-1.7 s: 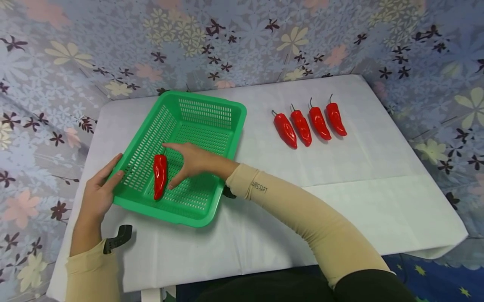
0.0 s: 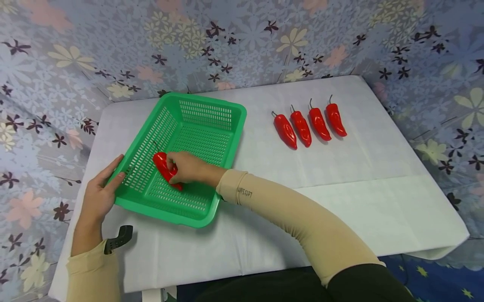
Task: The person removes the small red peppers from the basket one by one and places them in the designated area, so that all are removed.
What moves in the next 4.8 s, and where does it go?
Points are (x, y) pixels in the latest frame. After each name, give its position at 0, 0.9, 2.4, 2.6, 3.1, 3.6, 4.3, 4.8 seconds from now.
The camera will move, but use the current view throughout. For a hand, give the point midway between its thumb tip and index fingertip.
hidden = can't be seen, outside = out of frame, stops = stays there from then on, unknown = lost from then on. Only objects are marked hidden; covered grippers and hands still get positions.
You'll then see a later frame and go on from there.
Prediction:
small red pepper: (167, 171) (175, 162) (268, 104) (283, 99) (316, 98) (347, 103) (353, 117) (351, 119)
right hand: (177, 176) (181, 158) (275, 96) (290, 94) (324, 93) (355, 98) (361, 114) (360, 117)

